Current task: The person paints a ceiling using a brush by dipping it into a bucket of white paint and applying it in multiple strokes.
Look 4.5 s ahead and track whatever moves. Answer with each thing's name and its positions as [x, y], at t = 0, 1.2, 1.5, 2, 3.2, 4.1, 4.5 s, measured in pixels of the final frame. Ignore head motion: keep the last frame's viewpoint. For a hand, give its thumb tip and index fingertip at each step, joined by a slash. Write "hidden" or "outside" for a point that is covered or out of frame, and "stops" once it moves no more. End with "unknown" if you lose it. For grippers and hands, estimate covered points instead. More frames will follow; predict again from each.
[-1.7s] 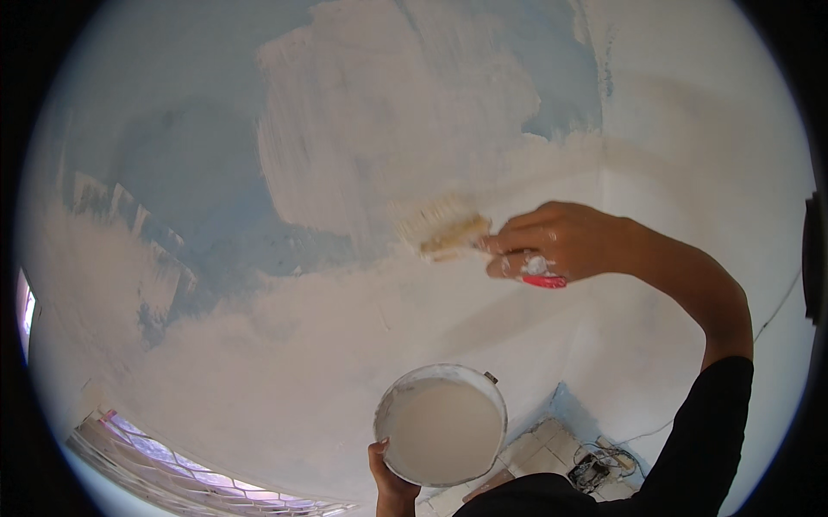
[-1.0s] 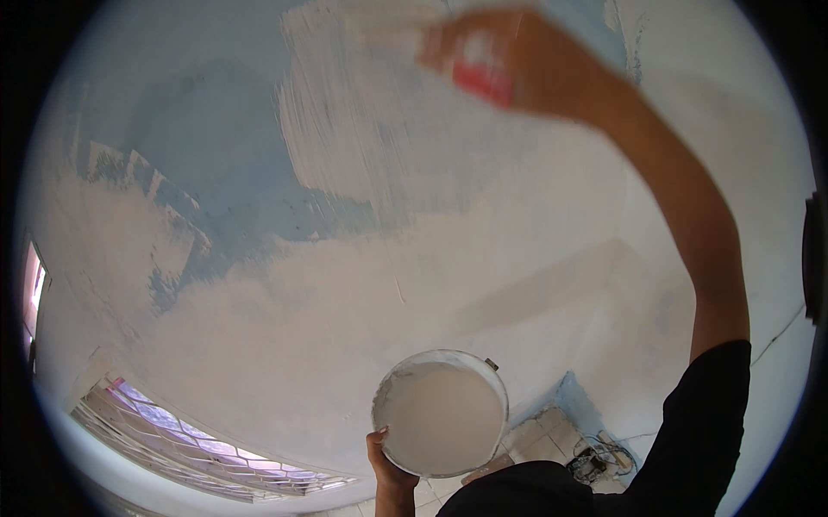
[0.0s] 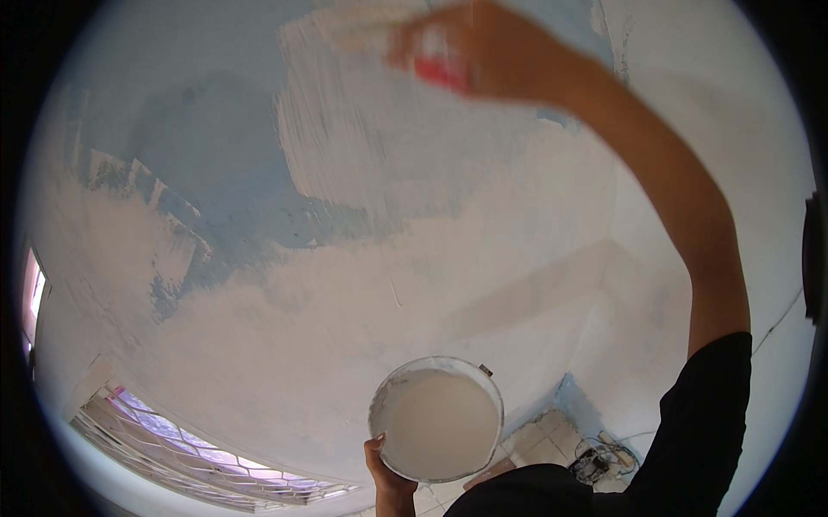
wide paintbrush with red-tipped handle: [388, 41] [420, 259] [402, 231] [377, 181] [479, 216] [600, 106] outside
right hand: [410, 64]/[415, 62] [465, 315]/[447, 289] [441, 244]/[413, 224] [437, 259]/[412, 233] [521, 210]/[524, 199] [616, 87]/[609, 99] outside

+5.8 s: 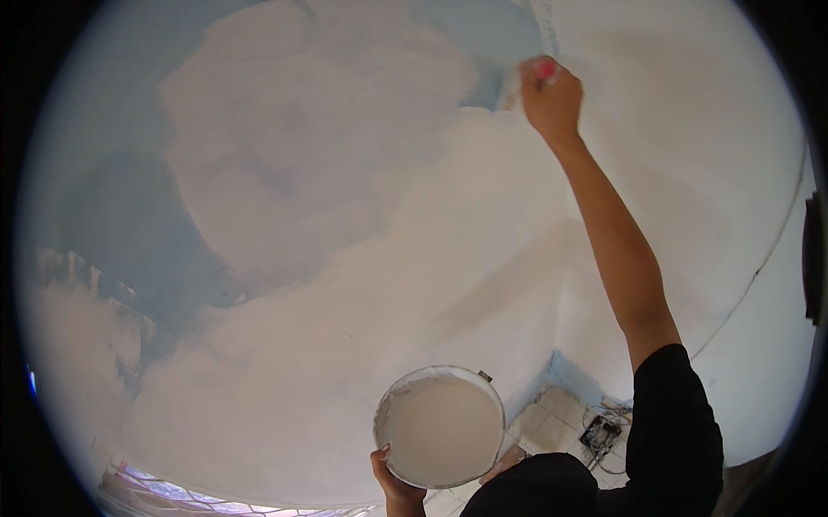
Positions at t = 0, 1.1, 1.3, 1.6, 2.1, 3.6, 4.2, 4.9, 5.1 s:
wide paintbrush with red-tipped handle: [523, 80] [352, 129] [224, 206] [484, 101] [293, 295] [560, 211] [434, 391] [412, 375] [388, 367]
small bucket of white paint: [440, 428] [445, 431] [441, 431] [446, 431] [446, 432] [444, 428] [448, 426] [421, 409] [416, 409]
left hand: [382, 449]/[407, 425] [386, 454]/[410, 428] [384, 452]/[408, 427] [385, 454]/[411, 430] [388, 456]/[411, 431] [387, 454]/[412, 429] [394, 456]/[417, 432] [366, 442]/[385, 417] [362, 440]/[383, 416]
right hand: [520, 63]/[526, 69] [341, 126]/[351, 125] [246, 205]/[243, 194] [499, 100]/[497, 96] [332, 330]/[320, 314] [581, 204]/[576, 206] [448, 405]/[451, 386] [407, 369]/[419, 362] [405, 378]/[404, 369]

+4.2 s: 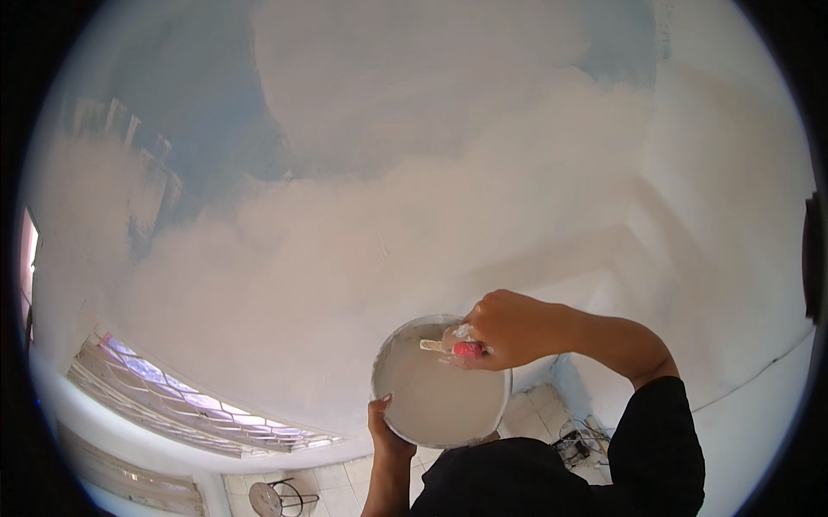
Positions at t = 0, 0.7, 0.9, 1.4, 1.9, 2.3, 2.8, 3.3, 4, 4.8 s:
wide paintbrush with red-tipped handle: [448, 346] [438, 326] [411, 307] [425, 315] [457, 312] [459, 323] [451, 330] [435, 375] [437, 392] [433, 370]
small bucket of white paint: [441, 383] [424, 358] [419, 357] [423, 361] [415, 356] [419, 360] [417, 362] [422, 370] [421, 371] [410, 364]
left hand: [379, 398]/[408, 379] [356, 379]/[383, 355] [353, 375]/[381, 354] [356, 376]/[386, 356] [390, 385]/[370, 373] [361, 385]/[383, 366] [373, 392]/[381, 372] [383, 399]/[389, 380] [378, 393]/[379, 380] [359, 386]/[372, 372]
right hand: [458, 366]/[465, 346] [436, 319]/[450, 313] [427, 326]/[428, 314] [442, 335]/[439, 325] [465, 312]/[473, 317] [467, 311]/[473, 316] [463, 305]/[468, 319] [446, 383]/[446, 376] [473, 403]/[461, 399] [439, 359]/[447, 360]

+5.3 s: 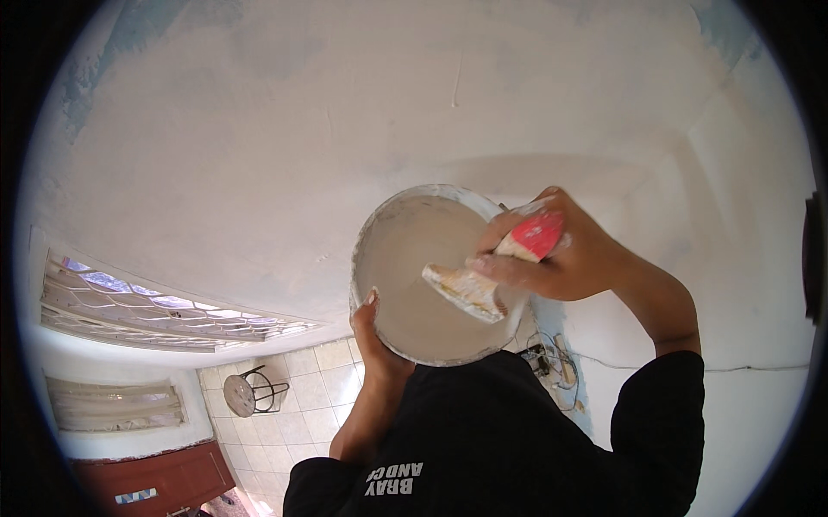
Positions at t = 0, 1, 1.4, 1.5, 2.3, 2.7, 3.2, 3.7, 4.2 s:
wide paintbrush with red-tipped handle: [484, 277] [507, 211] [505, 207] [505, 210] [480, 232] [493, 214] [517, 191] [520, 199] [525, 185]
small bucket of white paint: [440, 275] [443, 294] [439, 292] [439, 294] [434, 287] [427, 284] stops
left hand: [374, 301]/[391, 280] [366, 300]/[398, 277] [355, 302]/[397, 278] [355, 303]/[397, 279] [351, 305]/[386, 276] [351, 307]/[381, 276] [358, 302]/[383, 281] [350, 303]/[379, 280] [341, 308]/[378, 279]
right hand: [488, 269]/[495, 264] [536, 141]/[540, 147] [539, 132]/[543, 138] [540, 134]/[542, 141] [491, 229]/[506, 222] [503, 199]/[521, 197] [529, 161]/[542, 170] [537, 168]/[550, 176] [539, 146]/[550, 159]

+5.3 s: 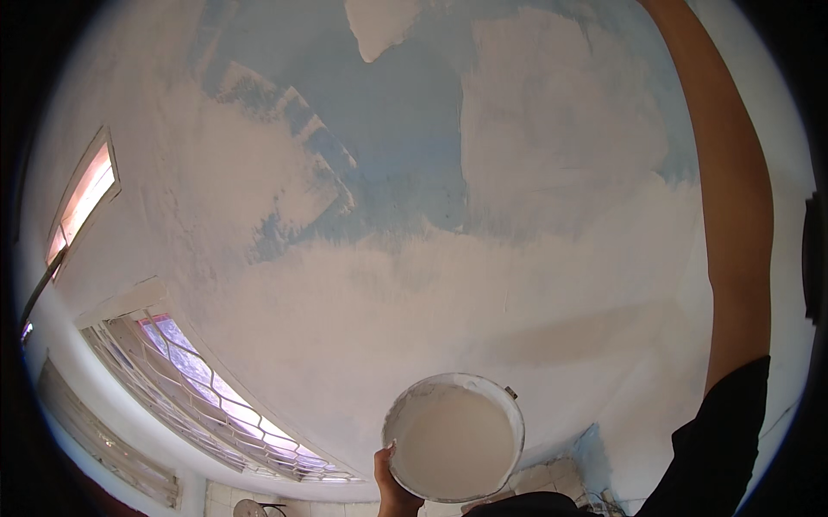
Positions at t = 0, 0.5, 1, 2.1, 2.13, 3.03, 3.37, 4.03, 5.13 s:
wide paintbrush with red-tipped handle: hidden [430, 118] [409, 58] [446, 270] [450, 257] [463, 286] [453, 107] [474, 264] [471, 308]
right hand: outside [436, 63]/[455, 72] outside [479, 285]/[476, 276] [478, 271]/[475, 265] [492, 314]/[493, 298] [466, 130]/[470, 118] [509, 294]/[500, 285] [497, 328]/[492, 321]

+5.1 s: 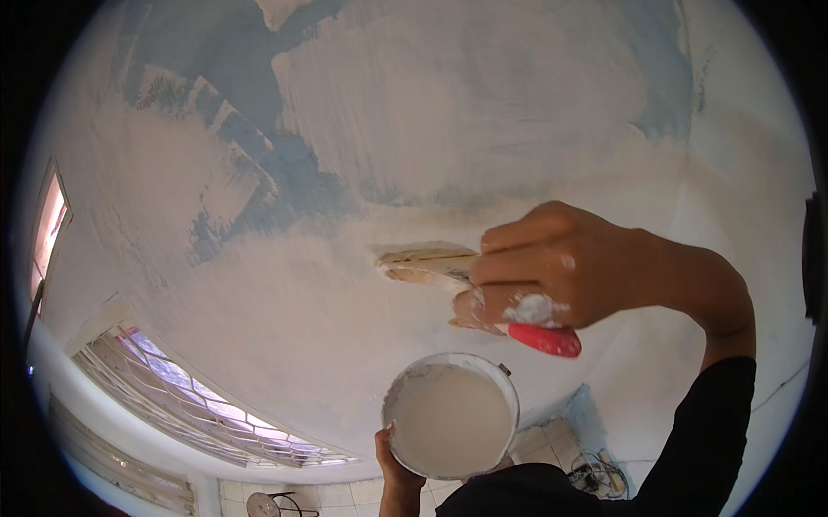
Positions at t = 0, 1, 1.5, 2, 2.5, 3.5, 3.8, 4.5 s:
wide paintbrush with red-tipped handle: [455, 282] [344, 40] [290, 43] [350, 209] hidden hidden [351, 234] hidden
left hand: [386, 427]/[416, 406] [386, 429]/[416, 410] [386, 428]/[415, 410] [386, 433]/[414, 412] [387, 433]/[415, 414] [381, 440]/[410, 418] [378, 443]/[408, 421] [375, 445]/[405, 424]
right hand: [489, 305]/[483, 298] [376, 77]/[361, 62] [329, 78]/[339, 70] [410, 217]/[393, 217] unknown

